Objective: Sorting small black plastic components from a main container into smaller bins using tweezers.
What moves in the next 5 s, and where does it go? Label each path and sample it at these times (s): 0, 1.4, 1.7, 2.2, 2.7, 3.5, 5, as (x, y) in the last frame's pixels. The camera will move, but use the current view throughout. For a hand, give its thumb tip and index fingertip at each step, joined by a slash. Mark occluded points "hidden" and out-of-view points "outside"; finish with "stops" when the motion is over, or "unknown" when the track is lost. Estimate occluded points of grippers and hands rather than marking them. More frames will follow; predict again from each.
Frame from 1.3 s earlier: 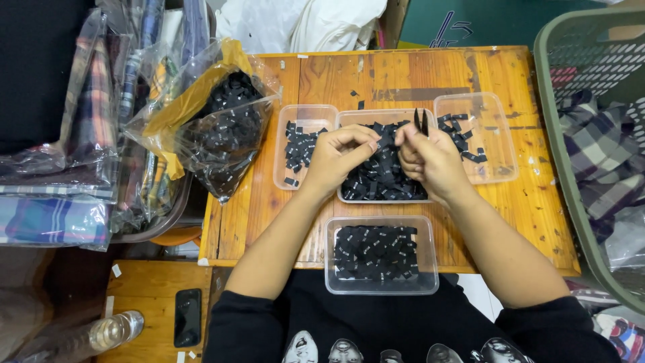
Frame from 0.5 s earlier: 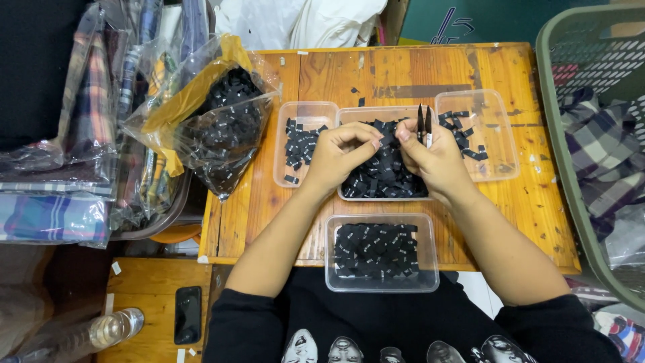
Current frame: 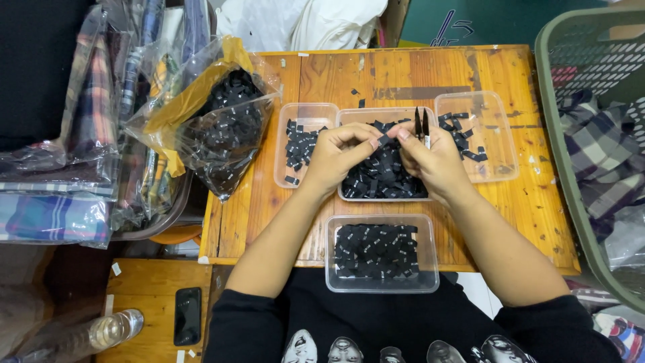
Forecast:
black thread snips: (423, 130) (397, 147) (396, 146) (396, 146) (397, 145) (418, 136) (420, 131)
left hand: (379, 143)/(378, 145) (374, 136)/(374, 136) (375, 135)/(375, 136) (374, 134)/(375, 135) (376, 136)/(376, 136) (386, 146)/(388, 136) (376, 139)/(376, 138)
right hand: (398, 131)/(392, 135) (401, 126)/(399, 166) (399, 126)/(402, 165) (402, 124)/(405, 163) (401, 126)/(402, 166) (387, 147)/(391, 141) (394, 138)/(393, 137)

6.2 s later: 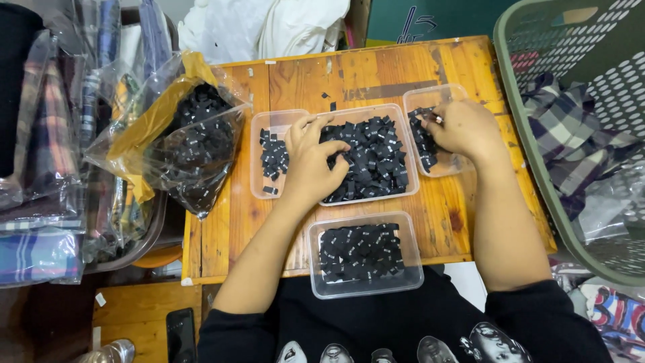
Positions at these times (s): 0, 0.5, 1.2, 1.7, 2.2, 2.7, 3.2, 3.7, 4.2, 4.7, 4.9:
black thread snips: (433, 119) (399, 134) (389, 173) (387, 155) (389, 149) (394, 138) (394, 137) (393, 136) (384, 133) (369, 151) (369, 151)
small black size label: hidden hidden hidden (365, 153) (363, 152) (360, 149) (363, 148) (358, 147) (353, 143) stops
left hand: (341, 158)/(346, 150) (351, 170)/(355, 162) (352, 166)/(352, 161) (347, 154)/(352, 149) (356, 156)/(354, 157) (350, 149)/(351, 151) (357, 152)/(361, 150) (352, 146)/(355, 145) (347, 143)/(351, 141) stops
right hand: (428, 125)/(431, 124) (379, 133)/(378, 134) (380, 182)/(388, 177) (377, 162)/(375, 161) (371, 152)/(366, 154) (368, 145)/(364, 141) (368, 145)/(367, 142) (368, 142)/(365, 143) (377, 134)/(366, 146) (372, 132)/(369, 169) (371, 132)/(369, 169)

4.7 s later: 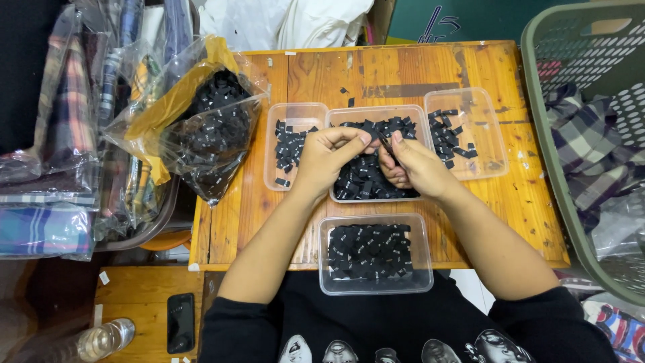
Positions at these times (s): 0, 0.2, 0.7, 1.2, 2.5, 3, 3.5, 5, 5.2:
black thread snips: (390, 149) (390, 149) (388, 149) (388, 149) (416, 131) (417, 128) (421, 125) (409, 135) (411, 133)
small black size label: (375, 135) (376, 136) (375, 136) (375, 137) (383, 147) (374, 139) (369, 134) (382, 150) (382, 148)
left hand: (370, 136)/(372, 132) (371, 136)/(373, 133) (370, 137)/(373, 132) (370, 138)/(373, 132) (380, 148)/(382, 142) (371, 138)/(374, 135) (362, 133)/(371, 136) (382, 162)/(376, 151) (377, 156)/(368, 141)
right hand: (395, 130)/(388, 167) (394, 130)/(389, 167) (395, 129)/(392, 167) (394, 130)/(392, 167) (385, 139)/(386, 135) (392, 133)/(392, 132) (398, 127)/(396, 127) (382, 142)/(381, 140) (385, 140)/(384, 138)

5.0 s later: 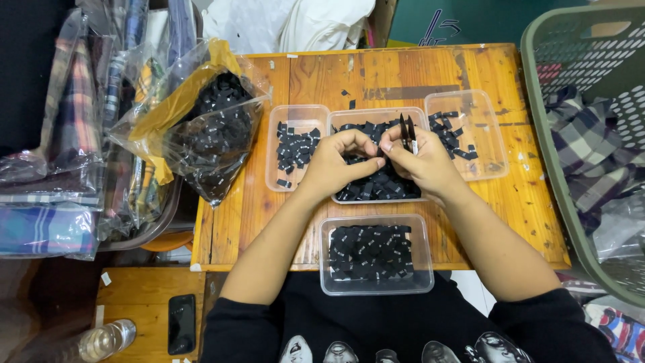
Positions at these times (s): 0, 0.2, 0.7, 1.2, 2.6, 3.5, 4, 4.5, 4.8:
black thread snips: (409, 136) (411, 135) (411, 134) (414, 134) (386, 151) stops
left hand: (382, 163)/(377, 152) (377, 157)/(368, 142) (377, 153)/(378, 131) (372, 145)/(376, 141) stops
right hand: (383, 143)/(381, 141) (385, 141)/(384, 139) (386, 138)/(385, 139) (414, 116)/(388, 142) (386, 138)/(387, 167) (386, 136)/(392, 166) stops

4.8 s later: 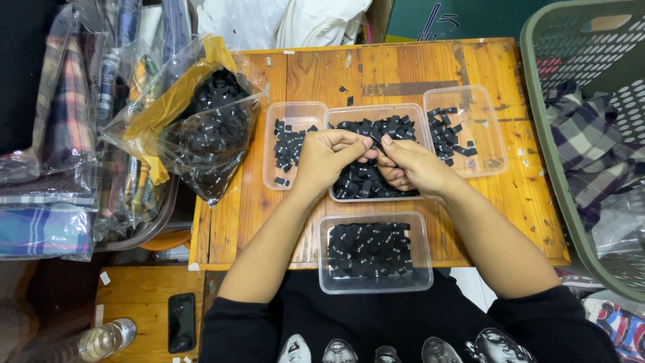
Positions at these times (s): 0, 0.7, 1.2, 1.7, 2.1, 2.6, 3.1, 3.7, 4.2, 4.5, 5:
black thread snips: (384, 147) (383, 147) (411, 134) (413, 129) (412, 128) (423, 124) (410, 136) (396, 149) (401, 154) (396, 156) (399, 147)
small black size label: (375, 140) (374, 140) (376, 144) (379, 147) (380, 145) (331, 123) hidden hidden hidden hidden hidden
left hand: (370, 140)/(372, 138) (370, 140)/(372, 138) (372, 141)/(375, 138) (373, 148)/(378, 146) (372, 146)/(376, 143) (330, 127)/(326, 121) (295, 130)/(294, 132) (357, 174)/(357, 163) (368, 166)/(369, 166) (366, 158)/(366, 161) (362, 149)/(360, 165)
right hand: (384, 133)/(391, 164) (383, 133)/(392, 164) (382, 143)/(381, 140) (388, 135)/(387, 132) (389, 133)/(386, 131) (397, 126)/(396, 127) (386, 136)/(386, 131) (383, 156)/(380, 152) (382, 169)/(381, 164) (374, 166)/(374, 163) (382, 153)/(381, 155)

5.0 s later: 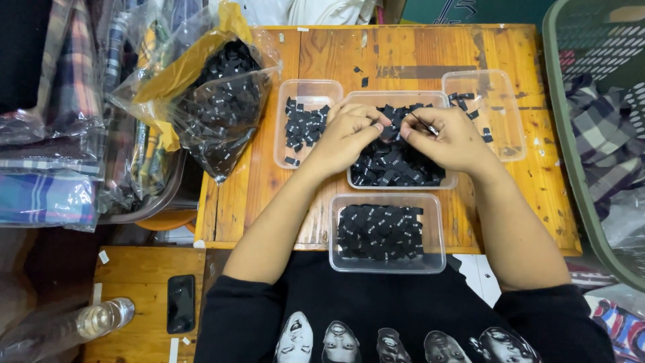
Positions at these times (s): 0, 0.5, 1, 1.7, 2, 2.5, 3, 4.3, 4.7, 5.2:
black thread snips: (423, 125) (428, 126) (426, 131) (425, 127) (428, 125) (433, 130) (438, 127) (446, 112) (425, 116) (409, 128)
small black size label: (391, 129) (392, 134) (392, 134) (395, 131) (391, 121) (396, 129) (402, 121) (405, 121) (400, 124) (395, 122)
left hand: (384, 127)/(380, 144) (388, 131)/(382, 147) (387, 127)/(386, 143) (388, 132)/(388, 129) (380, 120)/(382, 123) (387, 127)/(388, 135) (390, 124)/(394, 126) (390, 122)/(399, 113) (397, 124)/(400, 121) (390, 122)/(393, 119)
right hand: (404, 132)/(403, 134) (397, 142)/(398, 128) (401, 137)/(401, 134) (405, 134)/(400, 130) (406, 131)/(408, 132) (401, 132)/(398, 117) (408, 129)/(408, 125) (415, 117)/(416, 115) (431, 107)/(405, 124) (411, 112)/(407, 148)

